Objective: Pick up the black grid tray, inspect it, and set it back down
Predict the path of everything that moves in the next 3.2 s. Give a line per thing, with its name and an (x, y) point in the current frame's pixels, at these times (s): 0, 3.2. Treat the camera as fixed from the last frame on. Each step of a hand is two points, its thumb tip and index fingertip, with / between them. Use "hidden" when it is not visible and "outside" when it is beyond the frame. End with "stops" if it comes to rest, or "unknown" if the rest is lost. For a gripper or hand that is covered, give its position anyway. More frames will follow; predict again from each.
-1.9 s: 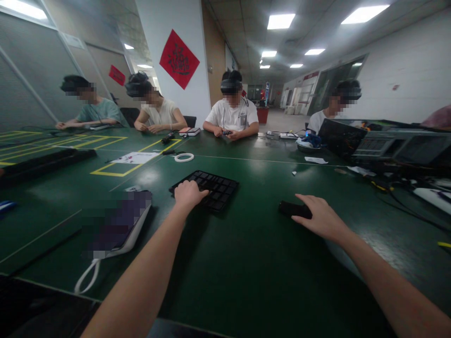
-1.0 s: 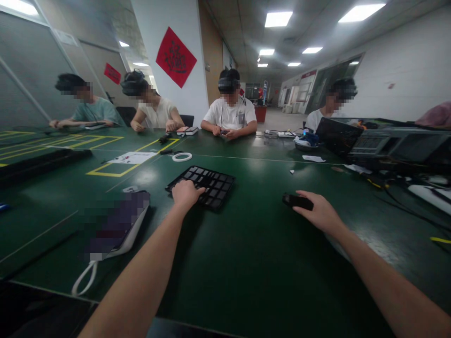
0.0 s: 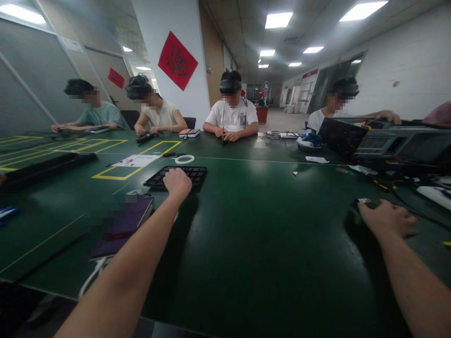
black grid tray: (178, 178) (202, 164)
small black handheld device: (366, 205) (344, 190)
left hand: (184, 175)/(178, 174) (201, 171)/(193, 175)
right hand: (359, 199)/(381, 203) (336, 194)/(344, 188)

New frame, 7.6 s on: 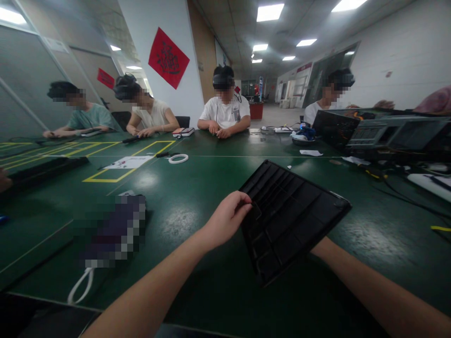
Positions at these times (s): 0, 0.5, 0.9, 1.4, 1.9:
black grid tray: (290, 216) (287, 216) (280, 212) (186, 182) (186, 181)
left hand: (249, 206)/(250, 207) (257, 216)/(252, 204) (251, 210)/(244, 205) (193, 182)/(180, 185) (183, 181)/(177, 183)

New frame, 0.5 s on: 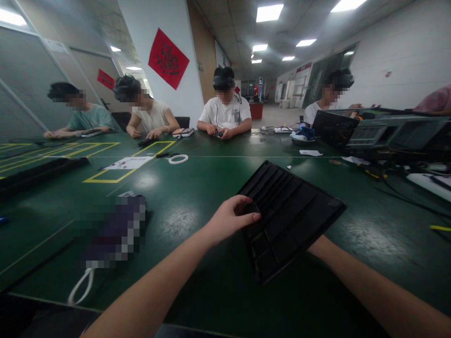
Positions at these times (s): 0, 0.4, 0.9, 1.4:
black grid tray: (288, 216) (280, 212) (186, 182) (186, 181)
left hand: (257, 216)/(252, 204) (251, 211)/(245, 205) (194, 182)/(181, 185) (183, 181)/(178, 183)

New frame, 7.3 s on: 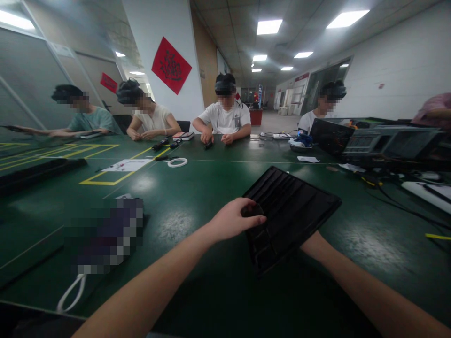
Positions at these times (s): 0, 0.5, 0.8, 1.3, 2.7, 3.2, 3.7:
black grid tray: (288, 215) (224, 180) (183, 183) (177, 185) (177, 185) (177, 185) (181, 185)
small black handheld device: hidden (316, 187) (358, 198) (353, 198) stops
left hand: (264, 220)/(258, 210) (217, 185)/(211, 188) (190, 186)/(178, 190) (183, 187)/(172, 189) (185, 210)/(183, 217) (184, 180)/(175, 183) (191, 186)/(183, 185)

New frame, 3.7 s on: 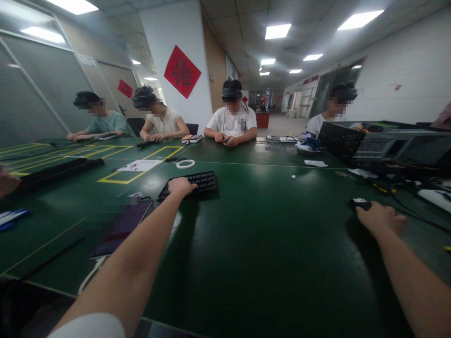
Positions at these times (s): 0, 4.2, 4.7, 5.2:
black grid tray: (189, 185) hidden (299, 216) (279, 203)
left hand: (198, 186)/(190, 185) (248, 193)/(250, 194) (271, 217)/(263, 211) (254, 204)/(245, 202)

